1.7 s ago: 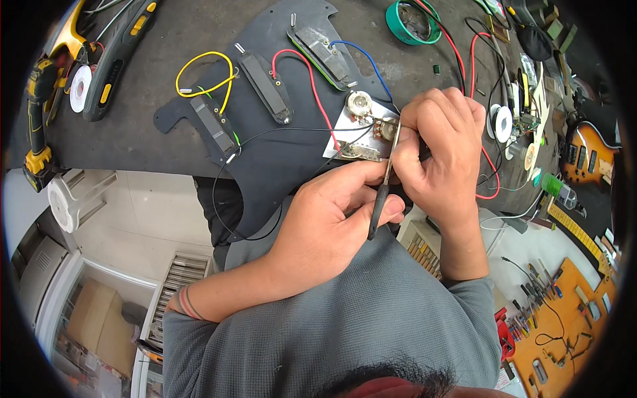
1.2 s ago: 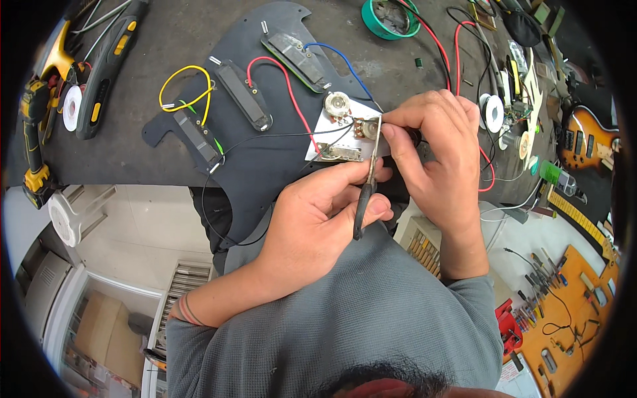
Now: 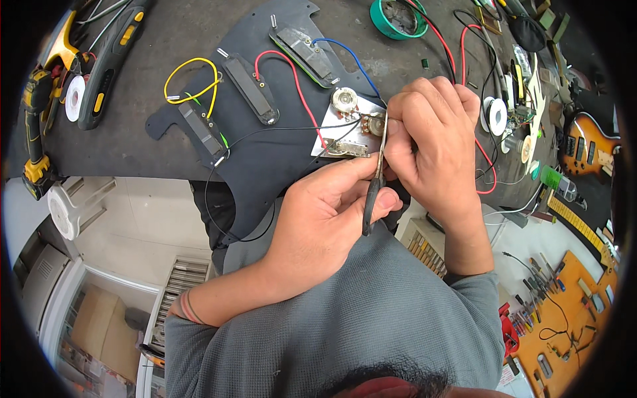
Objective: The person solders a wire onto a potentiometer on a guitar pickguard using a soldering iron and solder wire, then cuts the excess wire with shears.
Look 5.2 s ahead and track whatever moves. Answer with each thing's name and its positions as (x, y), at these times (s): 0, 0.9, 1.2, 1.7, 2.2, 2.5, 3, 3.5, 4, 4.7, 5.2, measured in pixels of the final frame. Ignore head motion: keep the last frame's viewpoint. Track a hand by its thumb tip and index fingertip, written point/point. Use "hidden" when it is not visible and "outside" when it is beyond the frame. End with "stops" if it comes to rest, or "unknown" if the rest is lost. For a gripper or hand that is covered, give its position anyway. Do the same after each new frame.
black-handled scissors: (376, 179) (386, 211) (87, 175) hidden hidden hidden hidden hidden hidden hidden hidden
left hand: (389, 195)/(386, 156) (397, 235)/(401, 194) (98, 179)/(83, 58) (103, 1)/outside outside outside (352, 120)/(371, 108) (351, 117)/(363, 114) (351, 119)/(364, 120) (351, 120)/(363, 120) (348, 117)/(359, 113)
right hand: (397, 124)/(399, 118) (397, 120)/(404, 114) (391, 121)/(399, 114) (385, 115)/(394, 115) (385, 125)/(392, 119) (390, 131)/(393, 115) (384, 131)/(394, 122) (380, 128)/(391, 123) (376, 128)/(390, 124) (380, 124)/(393, 123) (385, 124)/(398, 125)

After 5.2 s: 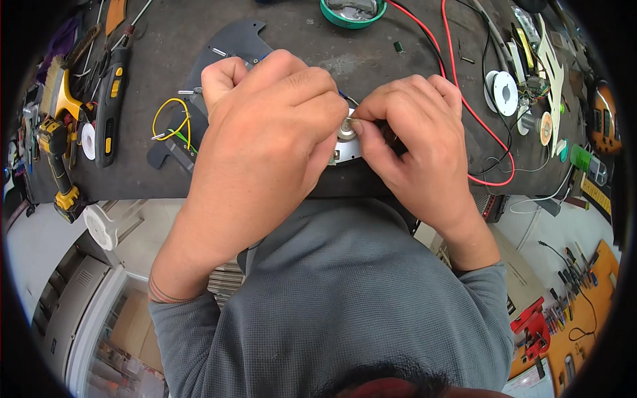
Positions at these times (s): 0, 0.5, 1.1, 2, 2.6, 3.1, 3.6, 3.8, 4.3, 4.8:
left hand: (318, 124)/(325, 119) (305, 121)/(313, 115) (294, 148)/(325, 123) (326, 120)/(331, 116) (317, 131)/(333, 125) (327, 119)/(329, 116) (325, 121)/(329, 117) (322, 124)/(328, 117) (305, 143)/(334, 123) (305, 150)/(333, 124)
right hand: (364, 123)/(374, 123) (365, 125)/(368, 119) (368, 126)/(363, 120) (370, 126)/(367, 118) (382, 117)/(376, 108) (381, 121)/(380, 111) (376, 117)/(386, 112) (377, 121)/(385, 118) (379, 137)/(381, 124) (370, 132)/(371, 119)

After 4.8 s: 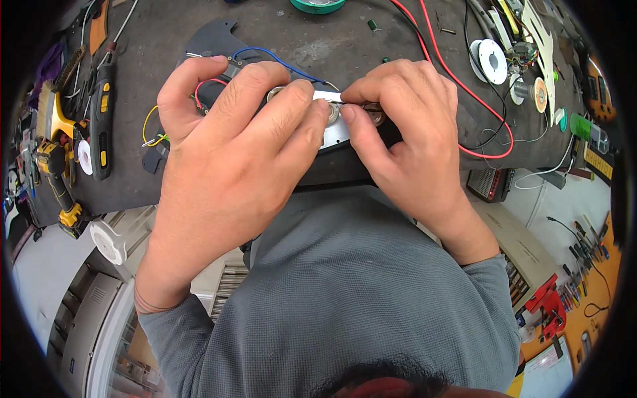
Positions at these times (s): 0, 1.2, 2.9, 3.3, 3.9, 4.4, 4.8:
thin black wire: (337, 102) (354, 107) (345, 104) (334, 102) (332, 99) (331, 101) (338, 100)
left hand: (289, 138)/(314, 109) (272, 138)/(320, 105) (276, 141)/(308, 113) (275, 137)/(307, 110) (255, 157)/(285, 135) (258, 163)/(287, 132) (309, 152)/(317, 112)
right hand: (355, 113)/(353, 100) (400, 109)/(399, 87) (374, 114)/(374, 99) (357, 109)/(357, 100) stops

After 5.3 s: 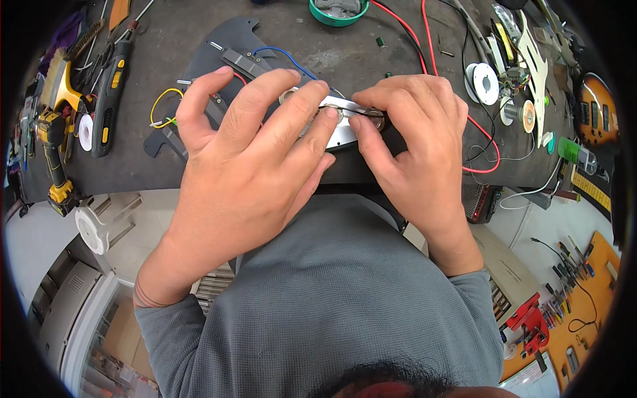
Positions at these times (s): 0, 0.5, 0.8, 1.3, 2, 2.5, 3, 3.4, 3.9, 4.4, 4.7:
black wired guitar pickguard: (243, 135) (243, 135) (246, 128) (251, 109) stops
thin black wire: (348, 109) (352, 111) (352, 111) (352, 111) (342, 136) (346, 148) (331, 139) (331, 139) (331, 139) (331, 139) hidden
silver solder wire: (517, 158) (517, 158) (517, 158) (517, 158) (517, 158) (517, 158) (517, 158) (492, 152) (490, 144) (493, 163) (510, 176)
left hand: (306, 160)/(326, 120) (179, 180)/(171, 178) (191, 184)/(178, 169) (165, 145)/(157, 127) (299, 179)/(314, 142) (308, 175)/(325, 134) (292, 172)/(310, 137) (269, 177)/(292, 161) (427, 268)/(455, 266) (457, 220)/(472, 219) (468, 199)/(479, 196)
right hand: (361, 122)/(364, 103) (383, 146)/(390, 83) (373, 143)/(376, 73) (345, 168)/(391, 89) (370, 164)/(373, 151) (362, 172)/(368, 162) (437, 185)/(446, 174) (471, 185)/(478, 178) (476, 173)/(459, 176) (472, 170)/(460, 171) (496, 201)/(495, 203)

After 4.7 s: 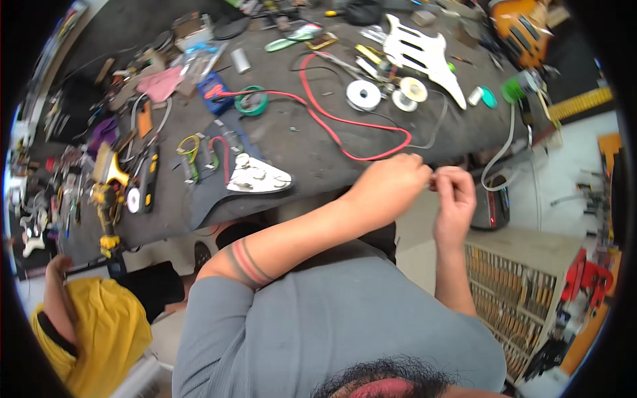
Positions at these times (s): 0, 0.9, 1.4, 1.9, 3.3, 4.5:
silver solder wire: (430, 145) (434, 131) (434, 121) (444, 88) (415, 112) hidden
red and black test leads: (320, 121) (347, 144) (336, 132) (314, 115) (313, 124) (313, 124)
left hand: (409, 186)/(416, 179) (349, 146)/(354, 133) (357, 168)/(358, 161) (358, 157)/(352, 133) unknown
right hand: (438, 174)/(438, 176) (447, 135)/(446, 131) (395, 156)/(393, 143) (466, 88)/(463, 93) (428, 110)/(427, 111) (234, 101)/(236, 99)

